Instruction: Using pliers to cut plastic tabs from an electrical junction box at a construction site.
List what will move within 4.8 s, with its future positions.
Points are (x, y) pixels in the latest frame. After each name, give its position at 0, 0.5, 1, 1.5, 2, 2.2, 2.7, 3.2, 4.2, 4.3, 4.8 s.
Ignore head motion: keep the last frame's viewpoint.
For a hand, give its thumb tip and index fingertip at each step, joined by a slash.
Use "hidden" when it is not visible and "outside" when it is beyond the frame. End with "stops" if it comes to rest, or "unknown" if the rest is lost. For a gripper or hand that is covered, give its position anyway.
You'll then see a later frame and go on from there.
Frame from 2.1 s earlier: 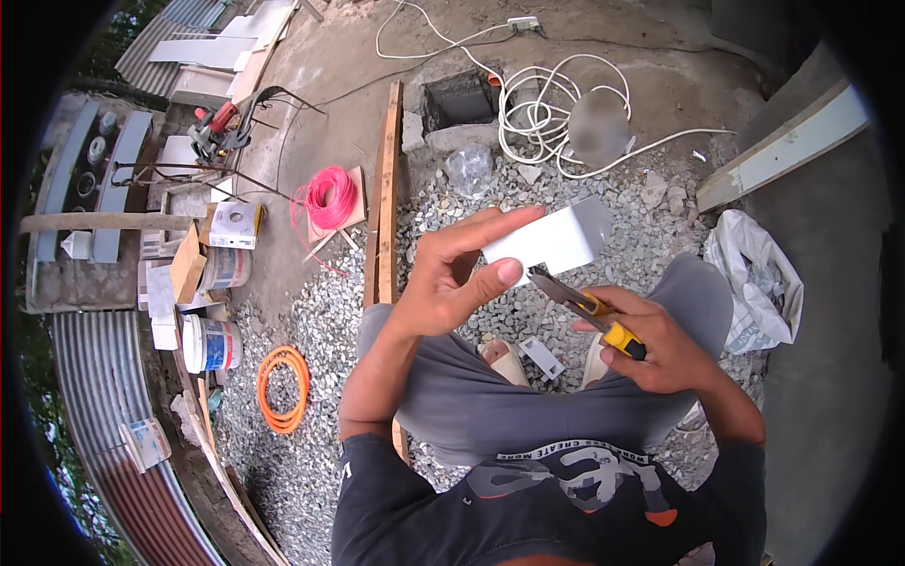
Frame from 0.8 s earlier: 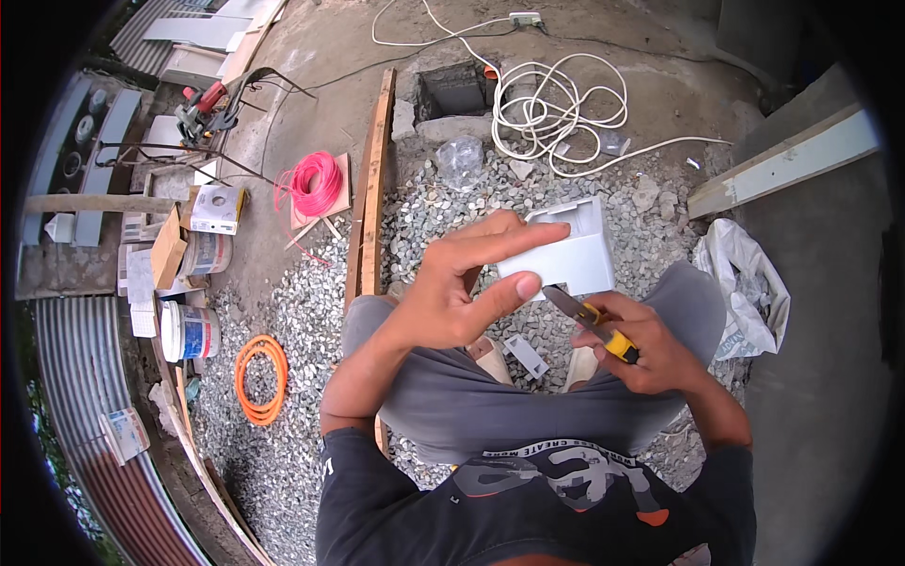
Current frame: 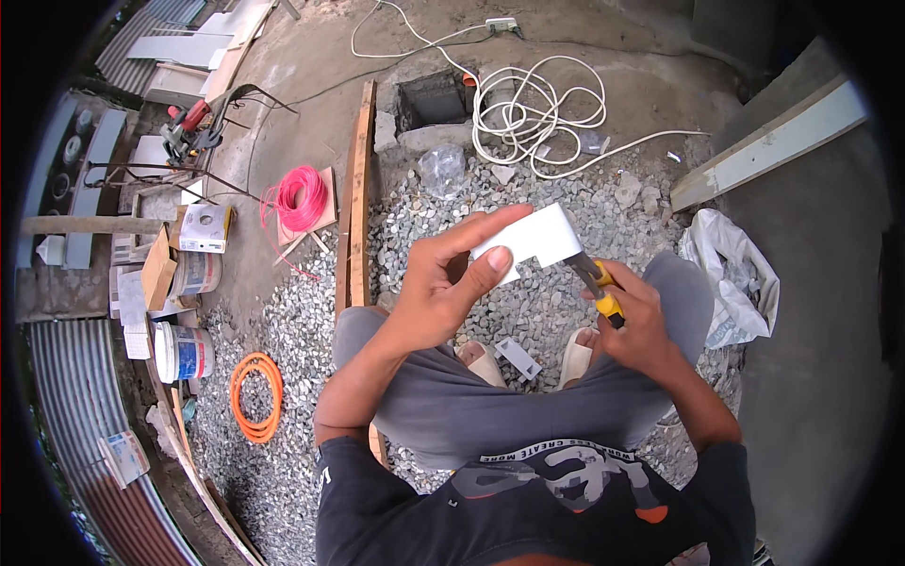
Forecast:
white plastic junction box: (532, 241) (539, 234) (544, 245) (518, 216) (504, 205) (515, 216) (534, 244) (532, 246) (504, 233) (508, 230) (514, 233)
yellow-handled cutting pliers: (597, 287) (564, 299) (565, 309) (560, 298) (567, 282) (554, 278) (566, 270) (563, 267) (552, 235) (554, 232) (562, 232)
left hand: (512, 257)/(527, 218) (501, 253)/(515, 204) (511, 265)/(524, 213) (509, 257)/(520, 212) (486, 236)/(472, 184) (484, 243)/(481, 189) (483, 237)/(500, 197) (478, 237)/(490, 198) (450, 223)/(464, 185) (452, 220)/(466, 183) (460, 219)/(475, 185)
right hand: (603, 316)/(593, 290) (583, 335)/(557, 297) (578, 348)/(562, 316) (582, 335)/(572, 327) (584, 319)/(567, 291) (583, 323)/(569, 286) (598, 292)/(598, 269) (597, 286)/(595, 263) (593, 248)/(598, 231) (599, 239)/(604, 221) (603, 236)/(602, 205)

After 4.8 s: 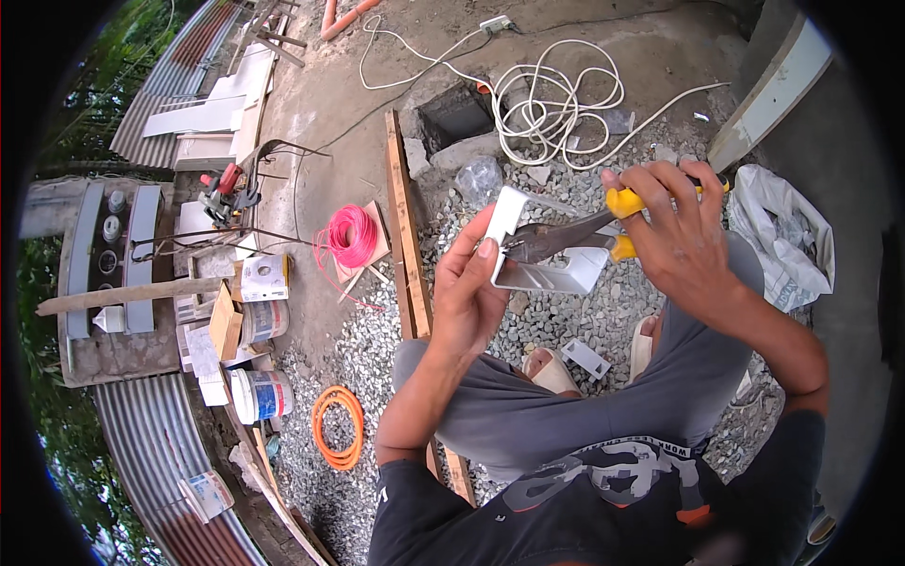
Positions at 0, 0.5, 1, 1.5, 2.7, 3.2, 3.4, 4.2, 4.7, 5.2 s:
white plastic junction box: (543, 243) (545, 242) (521, 218) (471, 201) (520, 242) (579, 252) (591, 239) (603, 225) (612, 256) (521, 247)
yellow-handled cutting pliers: (591, 232) (593, 232) (588, 244) (575, 240) (629, 209) (629, 204) (641, 196) (647, 206) (631, 213) (639, 209)
left hand: (486, 242)/(496, 203) (487, 244)/(497, 203) (483, 251)/(476, 202) (455, 251)/(427, 198) (473, 218)/(495, 193) (520, 218)/(554, 196) (554, 229)/(540, 184) (580, 228)/(599, 234) (558, 247)/(548, 232) (499, 216)/(501, 199)
right hand: (634, 227)/(625, 196) (636, 225)/(623, 191) (627, 263)/(638, 250) (616, 281)/(597, 244) (617, 260)/(618, 222) (606, 281)/(612, 240) (618, 275)/(624, 235) (617, 280)/(619, 238) (646, 239)/(624, 226) (611, 252)/(612, 240)

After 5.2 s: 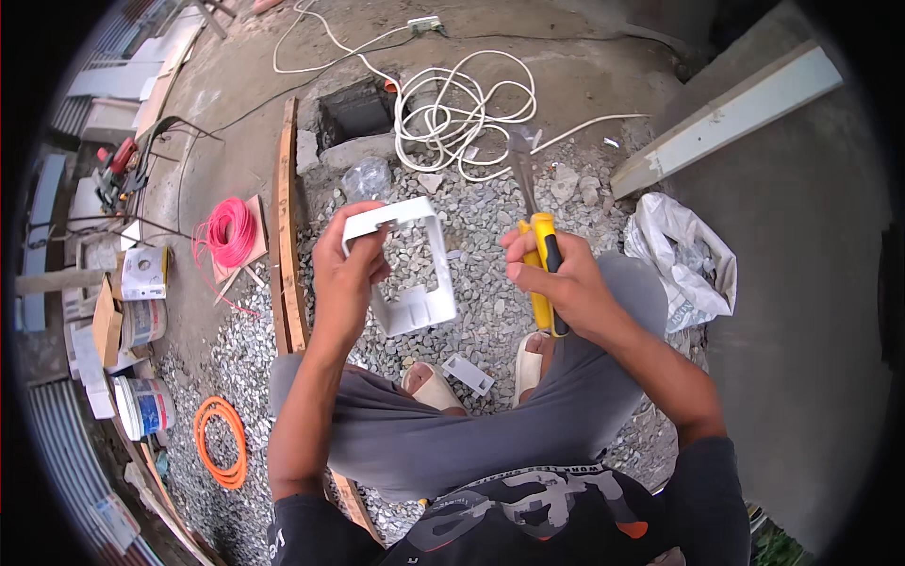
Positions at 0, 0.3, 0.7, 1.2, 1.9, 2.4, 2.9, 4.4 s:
white plastic junction box: (402, 266) (305, 228) (340, 204) (285, 189) (404, 256) (414, 277) (423, 290) (398, 284)
yellow-handled cutting pliers: (537, 232) (387, 216) (345, 214) (293, 212) (469, 351) (476, 362) (475, 361) (440, 279)
left hand: (380, 231)/(384, 212) (259, 205)/(286, 199) (301, 200)/(331, 201) (251, 200)/(281, 188) (313, 266)/(372, 245) (332, 267)/(383, 262) (345, 249)/(392, 269) (319, 235)/(344, 257)
right hand: (503, 276)/(503, 262) (396, 301)/(391, 279) (283, 221)/(295, 207) (341, 297)/(345, 284) (533, 401)/(497, 390) (543, 416)/(509, 408) (545, 416)/(511, 408) (492, 289)/(482, 262)

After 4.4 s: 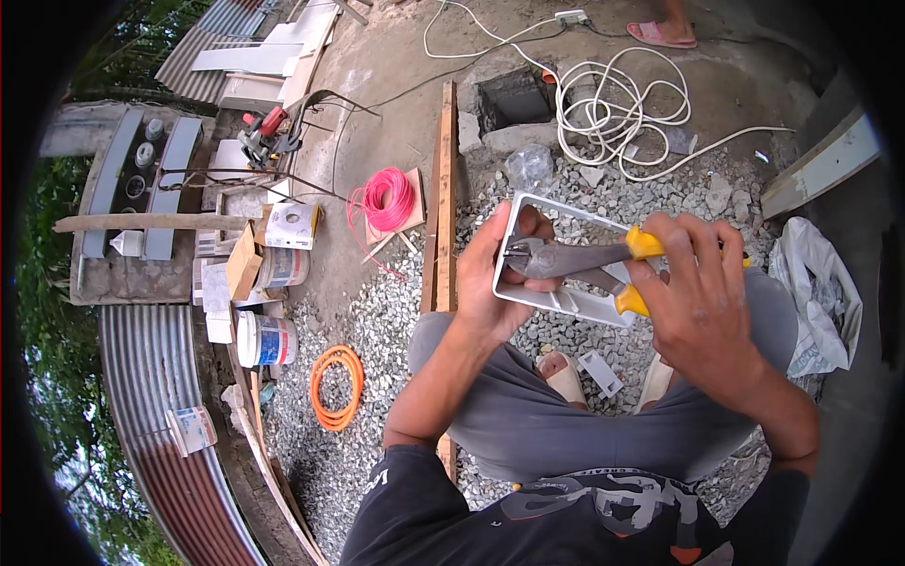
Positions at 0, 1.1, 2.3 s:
white plastic junction box: (566, 260) (572, 259) (458, 187)
left hand: (496, 201)/(519, 226) (495, 199)/(527, 223) (453, 189)/(445, 161)
right hand: (650, 282)/(646, 255) (656, 277)/(658, 261) (629, 273)/(632, 264)

